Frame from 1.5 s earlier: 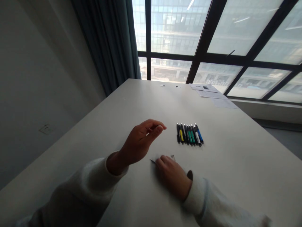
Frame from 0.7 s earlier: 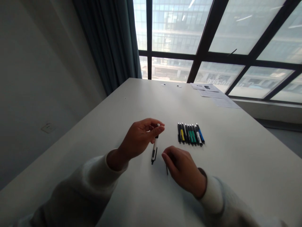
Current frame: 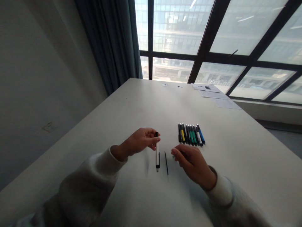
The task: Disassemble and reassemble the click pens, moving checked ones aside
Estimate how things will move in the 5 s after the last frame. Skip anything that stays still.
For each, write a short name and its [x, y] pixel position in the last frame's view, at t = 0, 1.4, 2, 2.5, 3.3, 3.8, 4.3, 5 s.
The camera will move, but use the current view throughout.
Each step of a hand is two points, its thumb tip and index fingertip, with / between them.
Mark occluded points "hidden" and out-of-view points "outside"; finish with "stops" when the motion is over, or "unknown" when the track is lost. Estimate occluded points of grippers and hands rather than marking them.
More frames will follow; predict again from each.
white click pen with black grip: [158, 153] [158, 168] [158, 168] [157, 168] [167, 130] [180, 142] [174, 131] [173, 132]
thin ink refill: [167, 164] [167, 164] [167, 164] [166, 161] [203, 115] [214, 119] [180, 122] hidden
left hand: [163, 140]/[161, 138] [162, 154]/[157, 146] [146, 134]/[142, 145] [165, 159]/[156, 161] [172, 130]/[170, 125] [180, 151]/[181, 144] [176, 139]/[176, 134] [176, 140]/[174, 135]
right hand: [172, 150]/[174, 160] [179, 153]/[184, 161] [181, 153]/[188, 162] [167, 168]/[169, 171] [196, 120]/[197, 123] [208, 121]/[210, 119] [186, 133]/[184, 128] [178, 158]/[180, 161]

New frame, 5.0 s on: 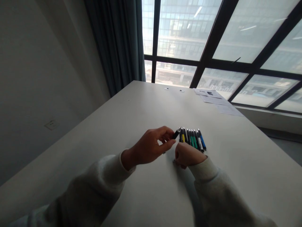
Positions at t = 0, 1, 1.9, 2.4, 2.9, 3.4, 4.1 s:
white click pen with black grip: [174, 136] [179, 143] [178, 143] [178, 142] [178, 141] stops
silver pen tip cone: [173, 161] [173, 161] [173, 161] [173, 161] [173, 161] [173, 161] [191, 132]
small metal spring: [176, 163] [188, 131] [186, 131] [185, 133] [182, 135] hidden hidden
left hand: [176, 144]/[175, 139] [179, 150]/[180, 148] [179, 149]/[179, 146] [179, 149]/[178, 146] [178, 148]/[178, 145] [178, 146]/[178, 142] [177, 147]/[177, 144]
right hand: [178, 163]/[179, 165] [190, 132]/[193, 132] [189, 133]/[190, 132] [186, 135]/[187, 133] [184, 138]/[185, 135] [175, 167]/[173, 154] [194, 132]/[190, 130]

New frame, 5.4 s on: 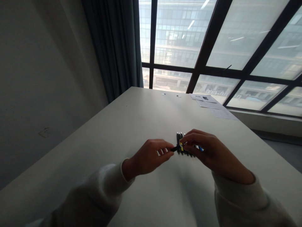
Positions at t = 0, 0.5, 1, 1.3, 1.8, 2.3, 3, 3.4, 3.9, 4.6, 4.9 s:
white click pen with black grip: [173, 149] [172, 149] [171, 150] [171, 149] [168, 147] [168, 146] [177, 137] [173, 137] [175, 140] [172, 144] [173, 144]
silver pen tip cone: [181, 145] [180, 147] [180, 146] [180, 145] hidden hidden [197, 130] [186, 122] [178, 127] [172, 134] [173, 133]
left hand: [174, 154]/[176, 150] [173, 154]/[176, 150] [172, 153]/[175, 150] [172, 153]/[174, 149] [172, 150]/[173, 146] [172, 149]/[173, 145] [168, 142]/[172, 139] [169, 143]/[171, 145] [166, 140]/[165, 138] [163, 141]/[163, 143] [166, 146]/[165, 148]
right hand: [186, 146]/[181, 145] [184, 148]/[179, 147] [178, 143]/[186, 156] [181, 146]/[183, 147] [179, 142]/[188, 150] [180, 141]/[187, 149] [199, 125]/[200, 141] [173, 135]/[176, 137] [174, 137]/[176, 139] [174, 142]/[174, 141] [175, 134]/[178, 135]

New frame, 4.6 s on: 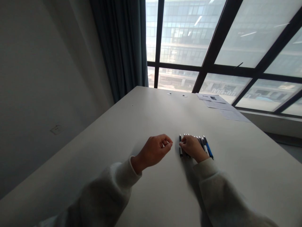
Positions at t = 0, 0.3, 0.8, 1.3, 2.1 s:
left hand: [172, 144]/[172, 146] [175, 148]/[174, 150] [154, 224]/[171, 186] [159, 218]/[173, 187] outside/[174, 187]
right hand: [181, 143]/[181, 143] [184, 136]/[187, 137] [186, 204]/[180, 179] [181, 195]/[178, 176] [182, 210]/[176, 175]

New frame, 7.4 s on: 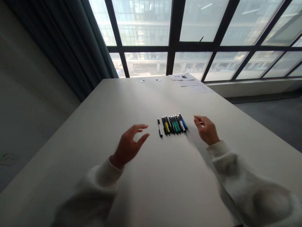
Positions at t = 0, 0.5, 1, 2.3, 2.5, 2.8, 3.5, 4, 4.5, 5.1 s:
bunch of colored click pens: [174, 124] [171, 125] [158, 125] [156, 126] [152, 127] [139, 130] [143, 130] [141, 133] [142, 133] [139, 133]
left hand: [149, 135]/[148, 128] [165, 140]/[163, 122] [159, 137]/[158, 124] [158, 137]/[156, 119] [154, 139]/[153, 120] [142, 143]/[141, 123] [144, 144]/[143, 123] [136, 153]/[138, 126] [139, 146]/[138, 125] [137, 147]/[135, 125]
right hand: [198, 118]/[195, 115] [174, 123]/[176, 115] [159, 126]/[160, 117] [154, 130]/[155, 119] [150, 131]/[152, 120] [137, 135]/[140, 122] [137, 134]/[142, 122] [142, 146]/[143, 124] [140, 145]/[140, 125] [137, 148]/[133, 131]

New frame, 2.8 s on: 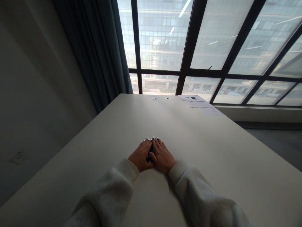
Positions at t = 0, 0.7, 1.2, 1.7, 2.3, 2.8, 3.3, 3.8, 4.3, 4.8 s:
left hand: [154, 163]/[155, 142] [156, 165]/[157, 142] [148, 174]/[152, 144] [152, 166]/[151, 144] [149, 167]/[149, 143] [145, 162]/[148, 147] [142, 157]/[146, 147] [150, 171]/[153, 148] [148, 167]/[150, 150] [150, 167]/[151, 149]
right hand: [151, 154]/[153, 141] [151, 153]/[156, 141] [154, 167]/[156, 143] [153, 166]/[154, 144] [149, 169]/[147, 149] [149, 168]/[147, 154] [146, 167]/[143, 153] [153, 164]/[157, 142] [147, 162]/[151, 143] [148, 160]/[152, 143]

